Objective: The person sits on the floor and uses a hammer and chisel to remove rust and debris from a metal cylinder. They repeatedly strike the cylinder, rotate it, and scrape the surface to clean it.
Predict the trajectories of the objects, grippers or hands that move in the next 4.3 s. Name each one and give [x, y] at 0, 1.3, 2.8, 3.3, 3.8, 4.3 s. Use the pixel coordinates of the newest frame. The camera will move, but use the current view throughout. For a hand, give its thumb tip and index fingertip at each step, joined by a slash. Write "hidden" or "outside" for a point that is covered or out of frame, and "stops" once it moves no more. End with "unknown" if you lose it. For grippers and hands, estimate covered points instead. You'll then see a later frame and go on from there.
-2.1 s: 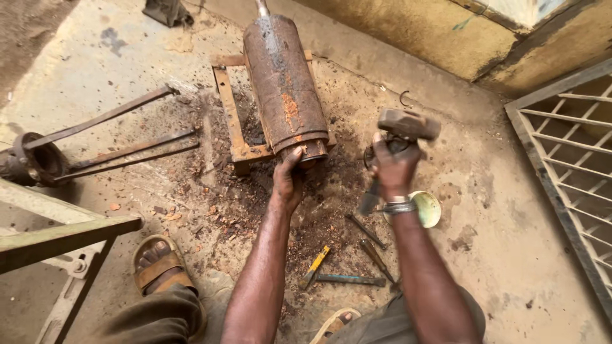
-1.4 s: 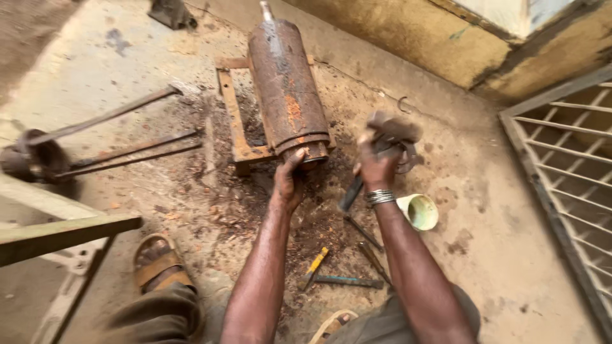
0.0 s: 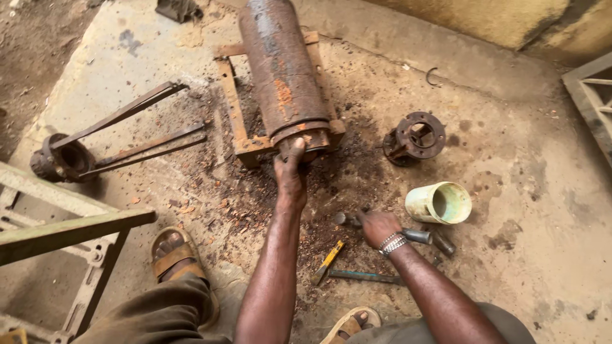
short sledgehammer: [367, 224] [371, 230] [364, 133] [418, 106] [375, 133] [348, 150]
left hand: [301, 148]/[284, 148] [288, 148]/[304, 132] [296, 146]/[307, 138] [294, 150]/[305, 138] [292, 150]/[304, 144] [291, 148]/[295, 151]
right hand: [366, 226]/[358, 215] [370, 240]/[357, 218] [358, 154]/[370, 118] [381, 136]/[390, 116] [368, 142]/[377, 127] [356, 153]/[361, 127]

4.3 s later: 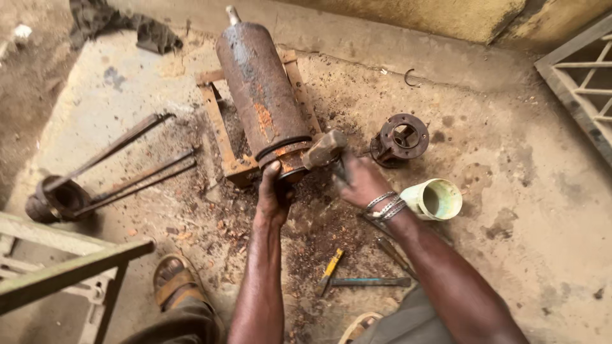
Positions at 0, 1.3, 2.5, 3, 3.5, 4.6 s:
short sledgehammer: [333, 161] [340, 165] [377, 138] [337, 160] [373, 148] [356, 181]
round rusty end cap: [289, 161] [287, 165] [289, 166] [284, 163] [278, 155] [287, 166]
left hand: [277, 164]/[284, 166] [273, 167]/[290, 169] [272, 173]/[288, 163] [267, 167]/[294, 167] [290, 154]/[230, 161] [281, 166]/[267, 157]
right hand: [341, 163]/[343, 137] [336, 175]/[339, 141] [335, 162]/[345, 158] [327, 165]/[336, 156] [340, 148]/[358, 124] [352, 187]/[352, 169]

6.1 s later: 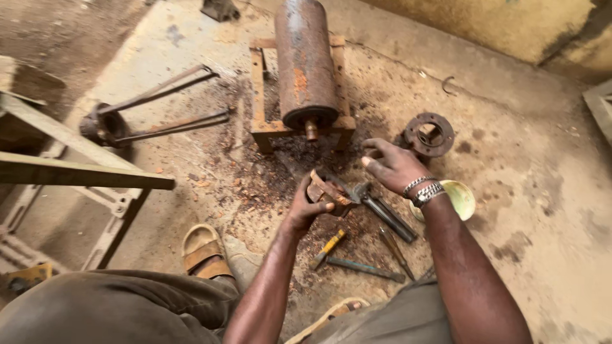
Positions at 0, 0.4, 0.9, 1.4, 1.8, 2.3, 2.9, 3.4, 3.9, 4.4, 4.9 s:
round rusty end cap: [330, 193] [331, 197] [323, 197] [324, 195] [323, 189] [336, 183] [340, 203] [324, 214] [329, 202] [302, 204] [231, 184]
left hand: [333, 207]/[318, 169] [301, 219]/[333, 160] [299, 221]/[322, 164] [305, 218]/[319, 157] [280, 204]/[311, 152] [294, 195]/[353, 170] [309, 199]/[343, 166] [294, 187]/[339, 180] [303, 181]/[340, 171] [283, 191]/[297, 195] [203, 171]/[217, 165]
right hand: [364, 162]/[365, 145] [361, 185]/[354, 167] [369, 177]/[359, 163] [365, 214]/[342, 203] [362, 196]/[361, 188] [360, 188]/[358, 181] [354, 181]/[353, 164] [350, 191]/[344, 181] [358, 185]/[354, 181] [359, 187]/[354, 177] [356, 197]/[352, 182]

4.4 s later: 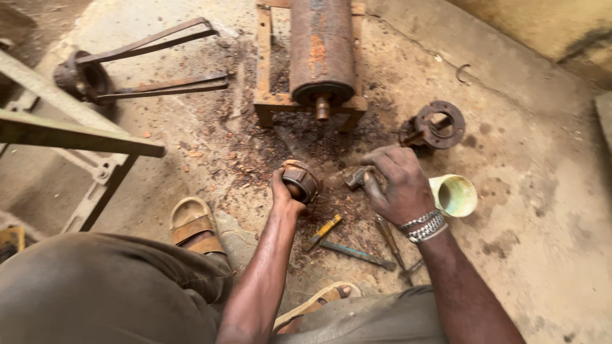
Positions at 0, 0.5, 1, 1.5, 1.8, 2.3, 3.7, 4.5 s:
rusty metal cylinder with shaft: [322, 44] [322, 44] [322, 44] [319, 31] [319, 31] [325, 34] [365, 74] [322, 94]
round rusty end cap: [299, 183] [226, 154] [159, 118] stops
rusty orange metal stand: [311, 67] [311, 67] [311, 67] [311, 67] [311, 67] [311, 67] [334, 81] [310, 134]
left hand: [281, 167]/[294, 172] [195, 138]/[211, 132] [323, 115]/[325, 119] [331, 111]/[331, 112] [333, 122]/[324, 126] [266, 86]/[250, 84] [315, 46]/[314, 66] [271, 18]/[262, 30]
right hand: [369, 173]/[365, 162] [363, 183]/[359, 167] [351, 179]/[350, 160] [353, 183]/[340, 167] [350, 182]/[343, 164] [359, 174]/[352, 133] outside/[422, 13] [369, 113]/[387, 116]

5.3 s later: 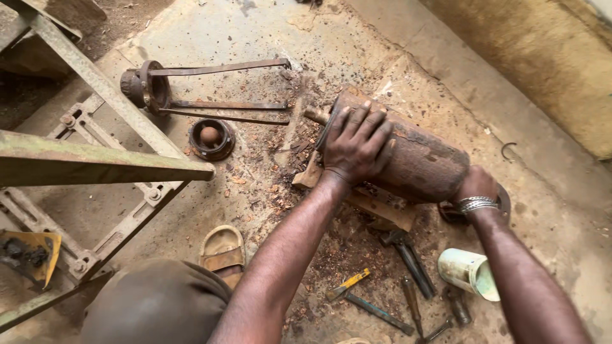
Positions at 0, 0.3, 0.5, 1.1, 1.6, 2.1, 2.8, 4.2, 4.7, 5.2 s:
rusty metal cylinder with shaft: [400, 149] [401, 153] [399, 150] [398, 150] [389, 144] [385, 145] [376, 141] [395, 139] stops
yellow chisel: [349, 284] [349, 284] [349, 284] [349, 284] [349, 284] [349, 284] hidden [414, 57] [386, 55] [397, 63]
left hand: [391, 138]/[386, 119] [392, 139]/[387, 118] [390, 141]/[388, 120] [387, 139]/[387, 118] [438, 171]/[437, 156] [342, 84]/[337, 85] [352, 96]/[340, 78] [352, 151]/[344, 90] stops
right hand: [454, 180]/[462, 183] [439, 186]/[446, 175] [440, 180]/[451, 174] [441, 181]/[460, 181] [447, 179]/[461, 177] [445, 172]/[452, 168] [335, 272]/[362, 254] [403, 56]/[418, 39] [378, 59]/[384, 57] [395, 59]/[396, 55]

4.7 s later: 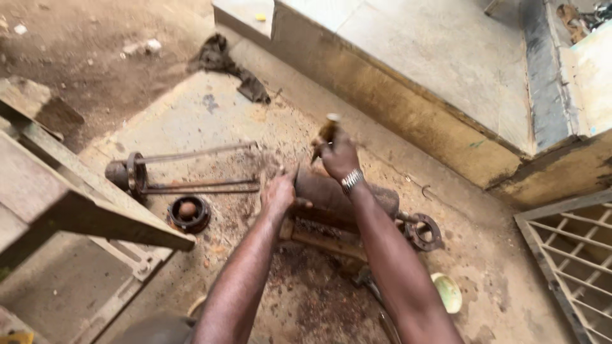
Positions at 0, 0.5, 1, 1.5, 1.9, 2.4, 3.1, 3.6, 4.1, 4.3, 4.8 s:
yellow chisel: [325, 137] [333, 141] [326, 139] [322, 140] [330, 130] [361, 131] [327, 140] [336, 139] [353, 135] [346, 134] [337, 143]
right hand: [319, 140]/[322, 138] [330, 139]/[329, 136] [323, 145]/[320, 138] [325, 133]/[322, 133] [322, 139]/[326, 130] [353, 129]/[379, 112] [321, 139]/[330, 117] [332, 139]/[331, 125] [346, 131]/[369, 118] [336, 132]/[347, 114] [336, 142]/[340, 121]

